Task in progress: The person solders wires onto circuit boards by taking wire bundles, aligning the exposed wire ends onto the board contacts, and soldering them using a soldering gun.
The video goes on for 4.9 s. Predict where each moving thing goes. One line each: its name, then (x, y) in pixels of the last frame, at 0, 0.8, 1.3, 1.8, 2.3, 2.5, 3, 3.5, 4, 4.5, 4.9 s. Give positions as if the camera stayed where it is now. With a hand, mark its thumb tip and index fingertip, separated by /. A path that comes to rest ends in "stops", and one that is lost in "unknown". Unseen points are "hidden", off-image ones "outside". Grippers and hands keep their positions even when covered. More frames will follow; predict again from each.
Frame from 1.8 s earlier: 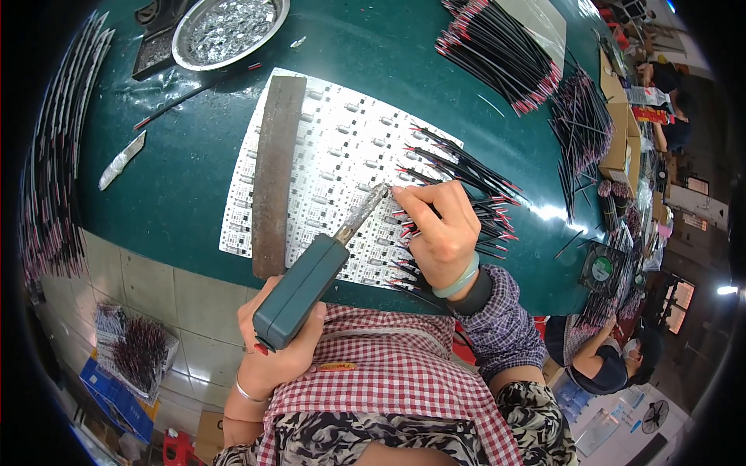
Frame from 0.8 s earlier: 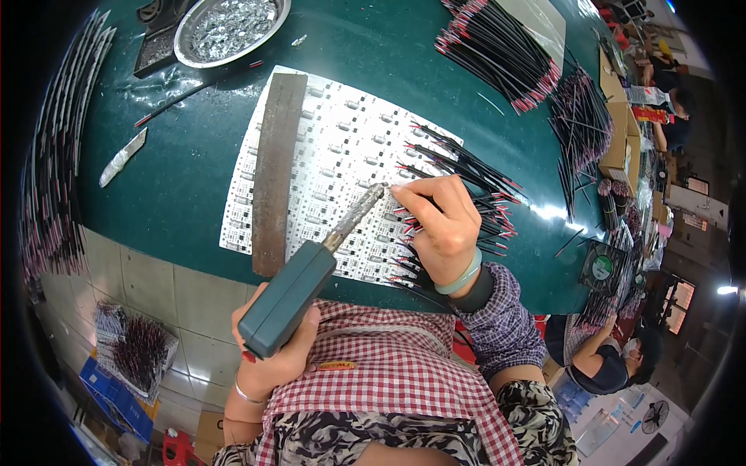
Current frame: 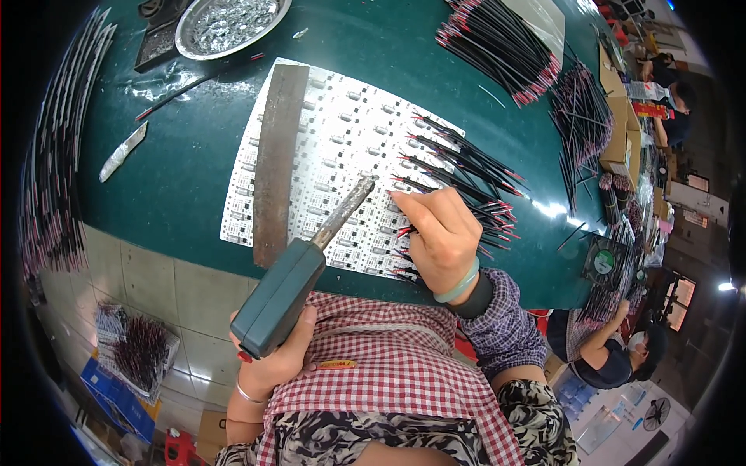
green soldering gun: (289, 285) (295, 289) (304, 288) (300, 293) (286, 298) (278, 299) (276, 300) (294, 299) (298, 301) (304, 304) (295, 309)
small bunch of black wires with red tips: (452, 221) (452, 221) (452, 221) (454, 220) (454, 221) (461, 229) (448, 233) (444, 239) stops
left hand: (310, 310)/(301, 293) (310, 315)/(305, 299) (312, 317)/(309, 299) (311, 321)/(306, 303) (307, 323)/(299, 307) (307, 324)/(298, 310) (302, 324)/(298, 313) (308, 325)/(301, 310) (311, 328)/(305, 314) (311, 331)/(306, 315) (306, 334)/(301, 318)
right hand: (427, 222)/(400, 192) (425, 219)/(400, 195) (420, 220)/(401, 198) (430, 221)/(402, 199) (428, 220)/(401, 200) (429, 221)/(412, 199) (420, 233)/(393, 202) (409, 239)/(393, 215) (406, 236)/(393, 215) (416, 234)/(392, 216) (420, 237)/(391, 217)

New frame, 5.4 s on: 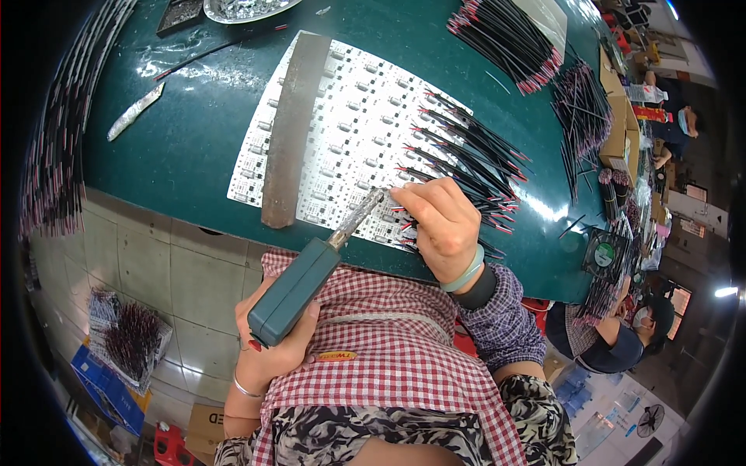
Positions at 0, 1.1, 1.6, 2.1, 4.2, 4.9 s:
green soldering gun: (304, 281) (289, 290) (300, 290) (299, 294) (299, 298) (276, 304)
small bunch of black wires with red tips: (452, 214) (445, 227) (445, 228) (445, 227) (445, 227) (444, 221)
left hand: (312, 309)/(307, 296) (304, 317)/(297, 300) (308, 316)/(304, 301) (308, 322)/(303, 308) (309, 325)/(304, 310) (301, 326)/(294, 313)
right hand: (425, 211)/(400, 189) (413, 226)/(395, 200) (418, 229)/(395, 203) (420, 228)/(395, 203) (411, 222)/(392, 208) (411, 223)/(389, 203)

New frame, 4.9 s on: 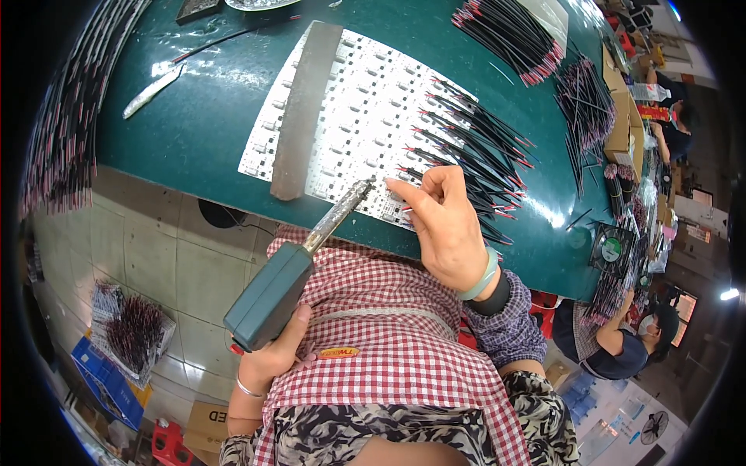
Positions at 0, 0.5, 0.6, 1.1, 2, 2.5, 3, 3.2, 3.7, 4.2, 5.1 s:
green soldering gun: (280, 287) (273, 285) (276, 285) (292, 290) (293, 296) (286, 298) (299, 298) (265, 307) (225, 256) (221, 219) (228, 215)
small bunch of black wires with red tips: (451, 203) (447, 212) (443, 214) (442, 220) (441, 221) (440, 221) (440, 223) (442, 220) hidden hidden hidden
left hand: (304, 310)/(299, 296) (299, 310)/(292, 293) (300, 309)/(294, 296) (305, 314)/(300, 299) (305, 319)/(300, 305) (304, 320)/(297, 307) (308, 324)/(302, 312) (297, 328)/(287, 306) (266, 281)/(238, 243) (255, 243)/(225, 207) (263, 240)/(231, 203)
right hand: (419, 206)/(397, 184) (413, 211)/(397, 192) (412, 216)/(394, 195) (409, 220)/(393, 203) (409, 220)/(394, 207) (409, 220)/(394, 209) (410, 221)/(393, 212) (410, 217)/(393, 209) (520, 77)/(524, 49) (562, 141)/(572, 126) (590, 138)/(590, 133)

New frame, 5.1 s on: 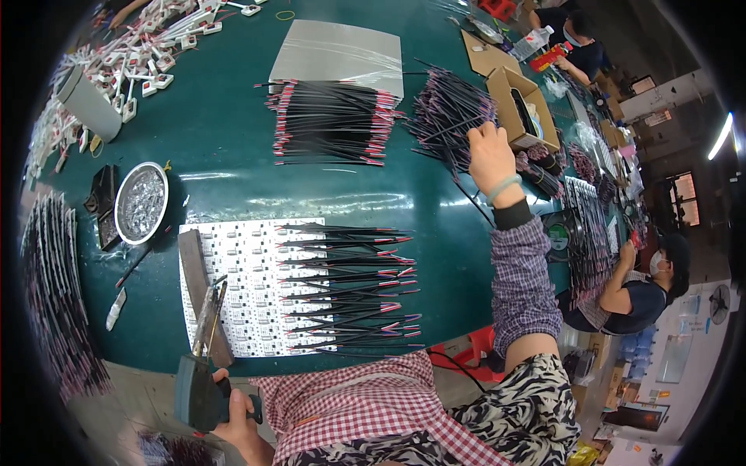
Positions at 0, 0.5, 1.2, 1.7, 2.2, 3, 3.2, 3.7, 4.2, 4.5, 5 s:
green soldering gun: (202, 380) (200, 376) (200, 377) (201, 388) (198, 350) (237, 320) (240, 318) (241, 322) (241, 314) (246, 317) (242, 323)
bunch of black wires with red and blue tips: (466, 130) (466, 130) (461, 134) (395, 152) (325, 231) (323, 243) stops
left hand: (230, 389)/(201, 370) (230, 387)/(201, 366) (231, 389)/(202, 368) (235, 394)/(203, 371) (227, 371)/(202, 343) (251, 351)/(237, 327) (255, 344)/(245, 330) (254, 343)/(245, 331) (252, 338)/(245, 329) (254, 339)/(248, 329) (256, 345)/(249, 334)
right hand: (478, 149)/(475, 143) (467, 155)/(463, 124) (455, 136)/(451, 132) (386, 200)/(392, 189) (312, 238)/(287, 226) (318, 251)/(281, 231) (317, 253)/(281, 232) (317, 253)/(281, 232) (303, 250)/(284, 232) (318, 252)/(282, 232) (318, 250)/(282, 231)

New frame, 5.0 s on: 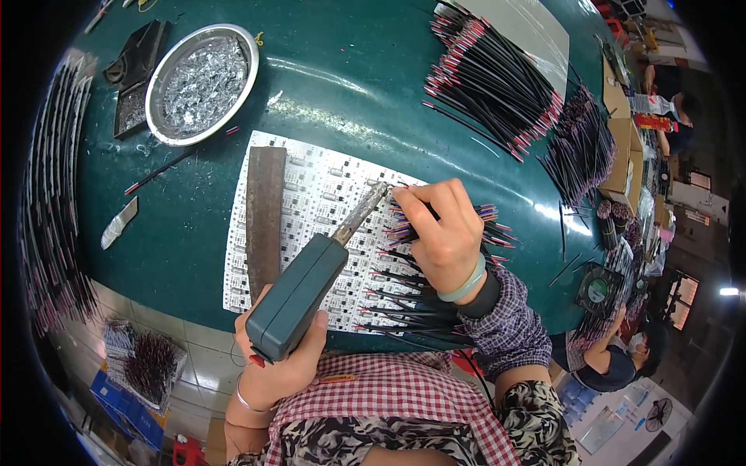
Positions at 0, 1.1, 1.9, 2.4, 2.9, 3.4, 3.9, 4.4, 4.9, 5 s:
green soldering gun: (308, 283) (298, 294) (301, 303) (316, 303) (289, 309) (294, 310) (309, 313) (307, 320) (311, 314) (314, 315)
bunch of black wires with red and blue tips: (443, 224) (438, 235) (437, 236) (437, 237) (440, 237) (436, 256) stops
left hand: (320, 315)/(314, 300) (316, 325)/(306, 310) (315, 332)/(310, 318) (319, 333)/(312, 319) (311, 338)/(302, 325) (312, 342)/(296, 310) (317, 342)/(310, 327) (313, 347)/(306, 335) stops
right hand: (427, 222)/(401, 188) (422, 241)/(393, 199) (418, 240)/(394, 208) (417, 238)/(393, 211) (417, 238)/(392, 211) (417, 252)/(388, 215) (409, 254)/(390, 228) (400, 250)/(390, 231) (414, 259)/(389, 228) (415, 258)/(389, 228)

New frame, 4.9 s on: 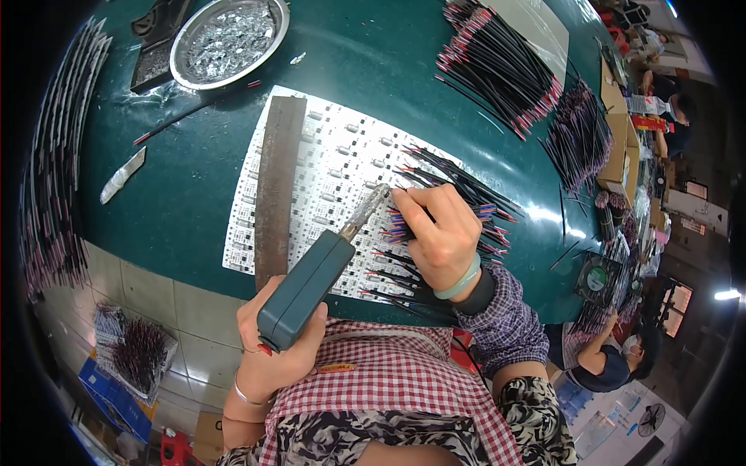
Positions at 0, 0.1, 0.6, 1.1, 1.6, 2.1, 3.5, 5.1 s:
green soldering gun: (316, 277) (319, 279) (307, 283) (317, 284) (287, 290) (289, 292) (299, 304) (294, 312)
bunch of black wires with red and blue tips: (442, 224) (443, 224) (442, 224) (443, 224) (448, 235) (443, 244) (436, 242) (432, 259)
left hand: (319, 309)/(313, 296) (321, 309)/(313, 299) (314, 311)/(310, 297) (317, 315)/(311, 305) (308, 317)/(302, 304) (308, 316)/(300, 306) (307, 330)/(303, 313) (305, 337)/(299, 322)
right hand: (422, 227)/(400, 191) (423, 226)/(400, 190) (422, 226)/(400, 190) (421, 224)/(398, 194) (425, 232)/(402, 198) (417, 237)/(397, 199) (416, 241)/(392, 212) (409, 258)/(389, 231)

